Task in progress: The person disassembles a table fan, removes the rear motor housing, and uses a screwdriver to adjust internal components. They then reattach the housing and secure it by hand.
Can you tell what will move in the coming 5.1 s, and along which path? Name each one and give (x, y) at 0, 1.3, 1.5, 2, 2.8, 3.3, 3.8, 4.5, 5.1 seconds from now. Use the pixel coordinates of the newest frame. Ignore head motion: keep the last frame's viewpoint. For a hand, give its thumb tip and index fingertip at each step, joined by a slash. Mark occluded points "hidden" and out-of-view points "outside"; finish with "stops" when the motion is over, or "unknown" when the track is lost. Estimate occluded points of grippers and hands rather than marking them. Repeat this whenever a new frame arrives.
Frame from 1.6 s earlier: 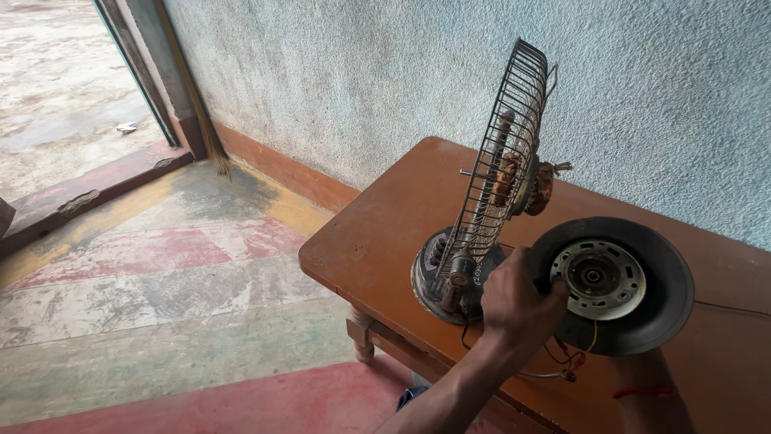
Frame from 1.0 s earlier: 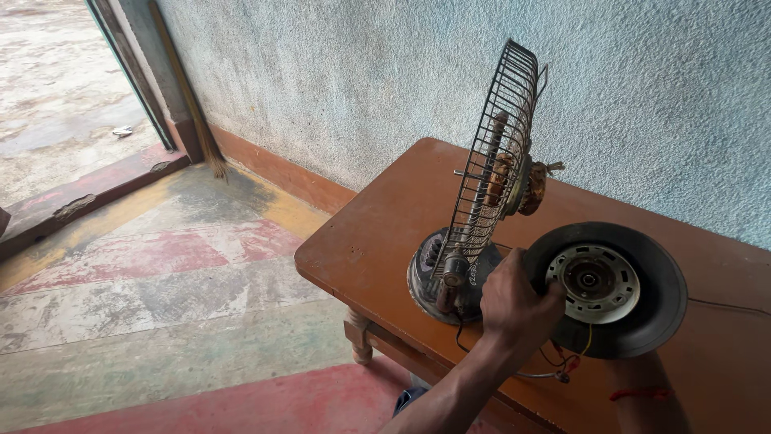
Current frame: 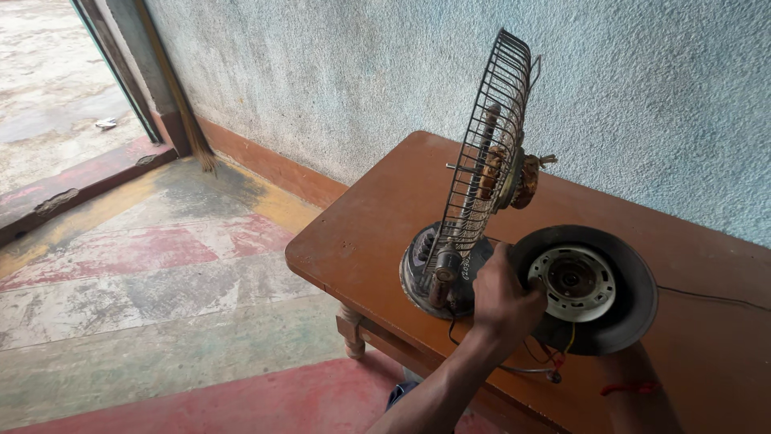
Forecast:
black rear motor housing: (581, 289) (580, 292) (581, 291) (585, 292) (572, 287) (623, 260) (595, 227) (556, 181) (532, 180)
left hand: (538, 282)/(525, 259) (557, 281)/(527, 257) (547, 277)/(526, 257) (549, 278)/(531, 262) (539, 269)/(520, 253) (566, 267)/(567, 218) (596, 162)/(606, 146) (429, 159)/(440, 127) (460, 182)/(465, 184)
right hand: (619, 263)/(593, 253) (619, 273)/(594, 260) (618, 276)/(594, 262) (620, 276)/(597, 264) (629, 268)/(597, 254) (643, 231)/(605, 223) (646, 208)/(601, 209) (613, 162)/(574, 178) (576, 158)/(555, 168)

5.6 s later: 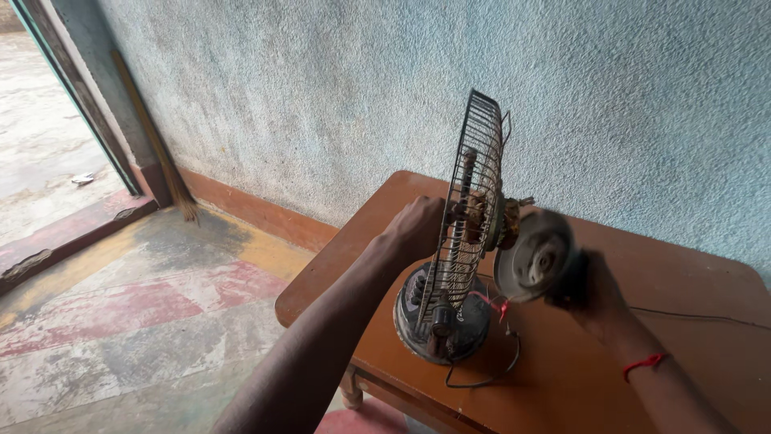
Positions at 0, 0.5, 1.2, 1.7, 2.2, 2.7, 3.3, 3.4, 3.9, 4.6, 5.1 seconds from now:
black rear motor housing: (542, 259) (529, 305) stops
left hand: (435, 222)/(451, 225) (435, 224)/(454, 221) (442, 222)/(434, 233) (461, 218)/(450, 228) (462, 224)/(456, 230) (460, 210)/(453, 224) (459, 216)/(464, 223) (456, 209)/(461, 220) (457, 215)/(455, 223) (465, 203)/(451, 216) (450, 215)/(453, 221)
right hand: (575, 251)/(554, 260) (569, 289)/(564, 311) (524, 243)/(518, 218) (494, 245)/(501, 209) (495, 245)/(497, 216) (496, 245)/(498, 213) stops

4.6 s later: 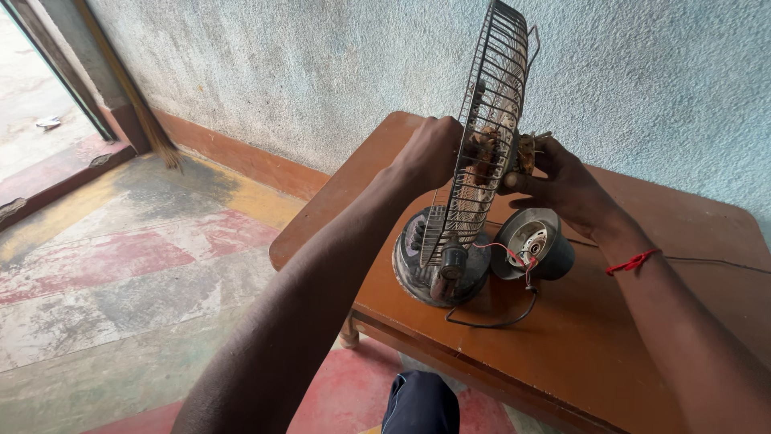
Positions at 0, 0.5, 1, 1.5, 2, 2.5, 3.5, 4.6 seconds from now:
table fan body with wire guard: (478, 169) (473, 173) (470, 172) (467, 172) (464, 175) (466, 175) (461, 188) (466, 185)
left hand: (470, 145)/(454, 159) (452, 159)/(455, 166) (458, 158)/(469, 150) (458, 161)/(461, 144) (459, 145)/(452, 160) (449, 146)/(454, 146) (455, 159)/(453, 160) (442, 172)/(453, 167)
right hand: (509, 182)/(513, 152) (506, 185)/(512, 154) (503, 184)/(506, 153) (500, 187)/(504, 154) (495, 187)/(507, 150) (497, 188)/(508, 151) (507, 204)/(523, 123) (498, 206)/(517, 148)

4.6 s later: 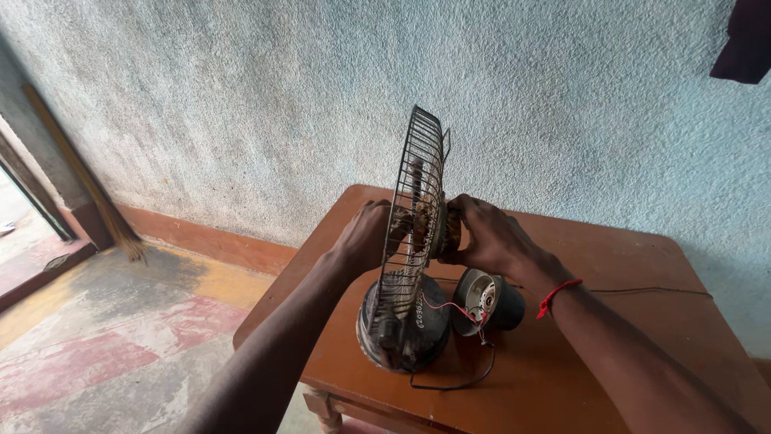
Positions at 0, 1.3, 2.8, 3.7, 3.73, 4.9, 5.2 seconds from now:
table fan body with wire guard: (414, 247) (404, 243) (412, 251) (415, 262) (414, 263) (417, 242) (416, 240)
left hand: (393, 237)/(402, 231) (403, 292)/(409, 271) (363, 217)/(393, 235) (370, 222)/(382, 241) (369, 222)/(382, 241) (330, 230)/(353, 252) (334, 227)/(356, 252)
right hand: (443, 264)/(451, 211) (433, 260)/(437, 207) (442, 253)/(448, 185) (449, 230)/(439, 219) (450, 230)/(438, 219) (473, 204)/(455, 214) (472, 206)/(455, 215)

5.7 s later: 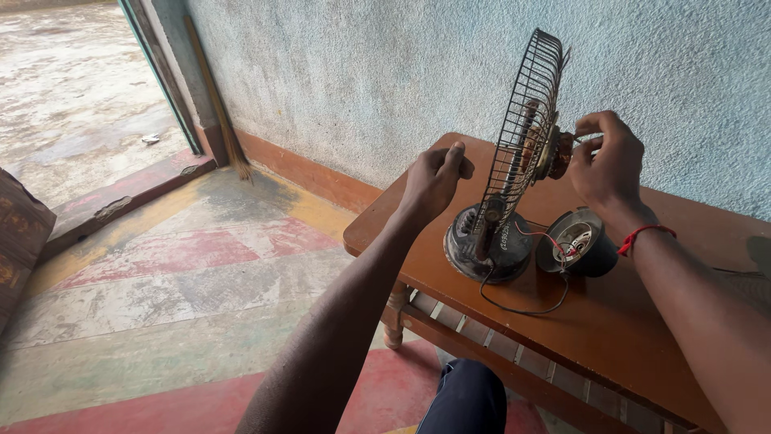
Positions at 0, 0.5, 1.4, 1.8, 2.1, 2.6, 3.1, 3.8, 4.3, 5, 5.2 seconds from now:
table fan body with wire guard: (517, 169) (521, 168) (520, 175) (518, 182) (507, 176) (493, 172) (451, 193) (478, 246) (484, 256) stops
black rear motor housing: (577, 244) (577, 244) (577, 244) (585, 262) (584, 259) (593, 267) (631, 246) (636, 144) (601, 127) (542, 138) (530, 145)
left hand: (459, 143)/(467, 173) (491, 131)/(490, 150) (460, 175)/(483, 200) (502, 213)/(492, 217) (467, 185)/(473, 196) (420, 135)/(427, 153) (372, 150)/(380, 161) (397, 226)/(404, 233) (405, 239)/(408, 258) (432, 255)/(400, 251) (461, 264)/(415, 224)
right hand: (584, 140)/(580, 125) (564, 163)/(570, 143) (583, 248)/(626, 242) (580, 261)/(601, 261) (601, 251)/(621, 256) (583, 257)/(594, 258) (651, 240)/(642, 247) (693, 128)/(666, 148) (648, 109)/(624, 129) (530, 154)/(554, 144) (514, 171)/(546, 144)

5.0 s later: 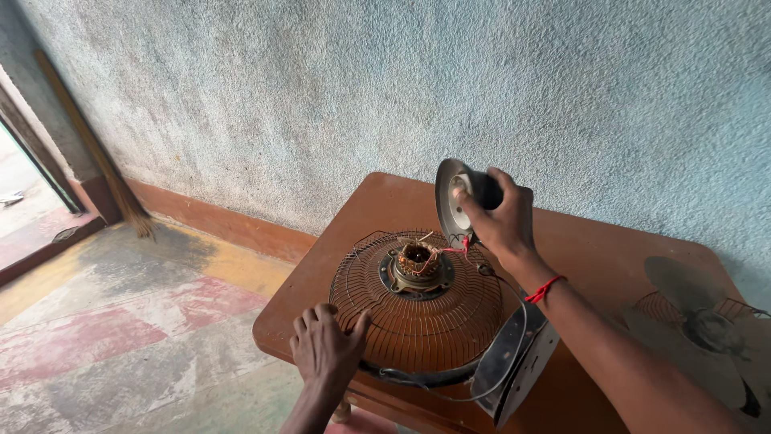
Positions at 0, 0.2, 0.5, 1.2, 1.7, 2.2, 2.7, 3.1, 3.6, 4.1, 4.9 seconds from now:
black rear motor housing: (467, 199) (456, 207) (446, 215) (447, 222) (446, 242) (446, 225) (460, 223) (461, 226) (465, 233) (477, 237) (439, 243)
left hand: (367, 316)/(331, 315) (400, 321)/(344, 280) (417, 342)/(373, 283) (372, 255)/(365, 239) (464, 259)/(428, 208) (463, 223)/(432, 200) (465, 269)/(434, 226) (460, 266)/(429, 229) (447, 268)/(435, 259) (466, 288)/(464, 266) (387, 264)/(387, 262)
right hand: (455, 197)/(477, 180) (441, 214)/(469, 181) (436, 226)/(456, 190) (480, 199)/(468, 204) (459, 231)/(457, 216) (484, 198)/(458, 224) (494, 204)/(465, 219) (494, 211)/(469, 221) (501, 212)/(477, 226) (519, 205)/(473, 218) (435, 218)/(454, 199)

